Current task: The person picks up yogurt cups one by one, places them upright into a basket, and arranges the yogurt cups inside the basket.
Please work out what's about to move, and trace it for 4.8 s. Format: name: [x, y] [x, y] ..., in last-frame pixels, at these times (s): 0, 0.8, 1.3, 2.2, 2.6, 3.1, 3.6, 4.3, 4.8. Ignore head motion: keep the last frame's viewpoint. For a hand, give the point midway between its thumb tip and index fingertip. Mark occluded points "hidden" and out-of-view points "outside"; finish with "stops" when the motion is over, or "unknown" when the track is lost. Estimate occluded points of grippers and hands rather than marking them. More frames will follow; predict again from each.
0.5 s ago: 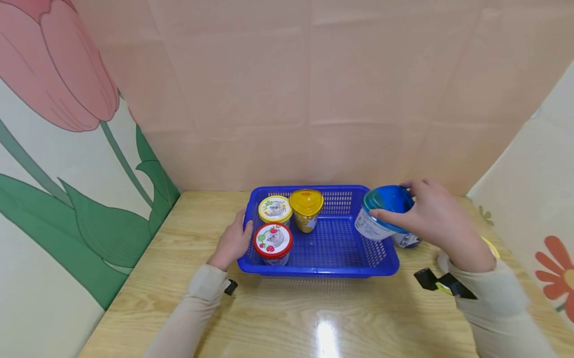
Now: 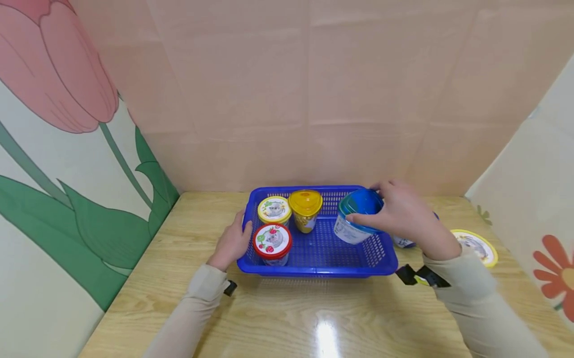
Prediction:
yogurt cup with teal-blue lid: [358, 215] [330, 223] [325, 226] [313, 236] stops
right hand: [370, 206] [341, 213] [333, 216] [321, 226] [320, 231] [318, 233] [317, 229] [320, 225] [342, 214]

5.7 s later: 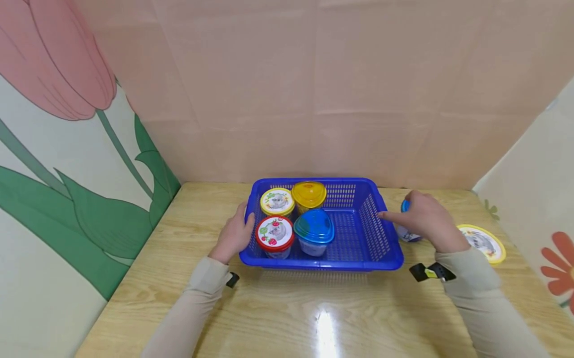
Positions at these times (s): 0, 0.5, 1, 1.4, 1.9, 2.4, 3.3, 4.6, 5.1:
right hand: [405, 210] [430, 210] [439, 211] [438, 216] [435, 220] [435, 221] [438, 218] [436, 213] [437, 208]

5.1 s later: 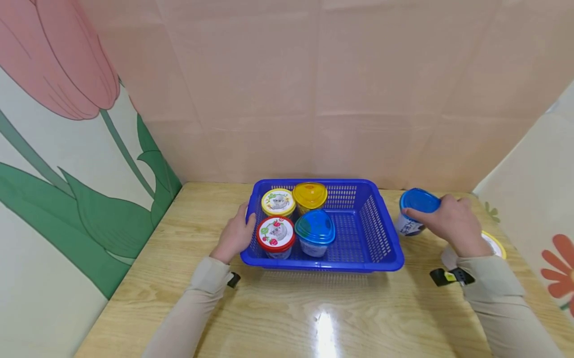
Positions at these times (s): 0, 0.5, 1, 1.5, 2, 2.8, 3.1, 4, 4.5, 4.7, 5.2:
yogurt cup with blue lid: [416, 211] [417, 207] [418, 204] [419, 201] [419, 199] [418, 197] [416, 196] [412, 189] [406, 181] [399, 181] [387, 181]
right hand: [437, 210] [439, 205] [439, 201] [441, 198] [441, 196] [440, 196] [438, 194] [433, 187] [425, 181] [419, 180] [406, 180]

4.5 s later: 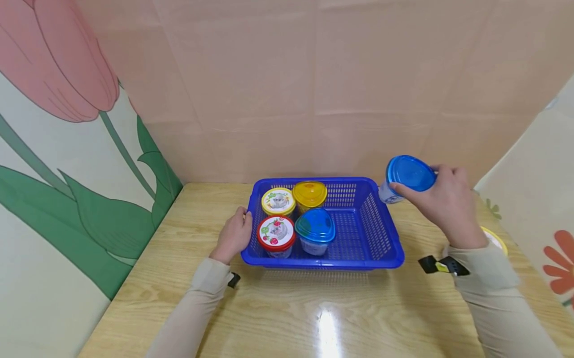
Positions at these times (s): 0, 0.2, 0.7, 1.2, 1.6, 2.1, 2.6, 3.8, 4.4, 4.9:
yogurt cup with blue lid: [405, 179] [399, 179] [386, 179] [378, 178] [372, 180] [367, 183] [360, 189] [350, 203] stops
right hand: [424, 178] [419, 177] [405, 177] [397, 176] [391, 176] [385, 179] [378, 185] [366, 194] stops

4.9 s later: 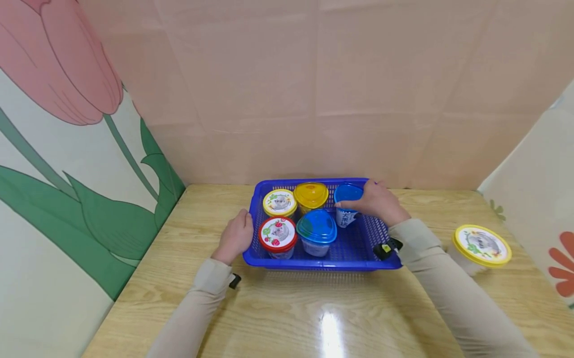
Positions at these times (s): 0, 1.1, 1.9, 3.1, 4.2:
right hand: [364, 195] [367, 193] [398, 198] [458, 217] [486, 238]

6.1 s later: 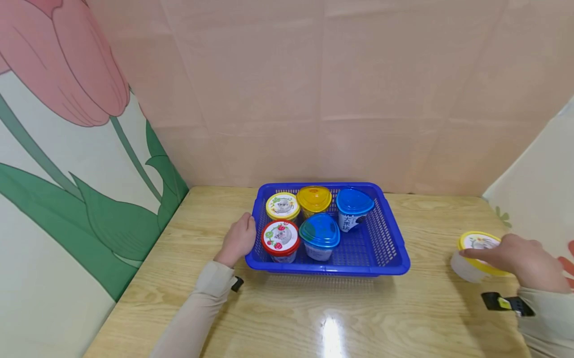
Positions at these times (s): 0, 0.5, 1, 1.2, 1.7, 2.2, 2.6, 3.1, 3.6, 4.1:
white yogurt cup with yellow-rimmed lid: [477, 257] [477, 256] [474, 255] [473, 254] [467, 248] [462, 241] [459, 235] [454, 231] [450, 229] [447, 224]
right hand: [497, 253] [496, 254] [496, 251] [494, 250] [492, 244] [488, 241] [485, 237] [478, 233] [474, 229] [468, 230]

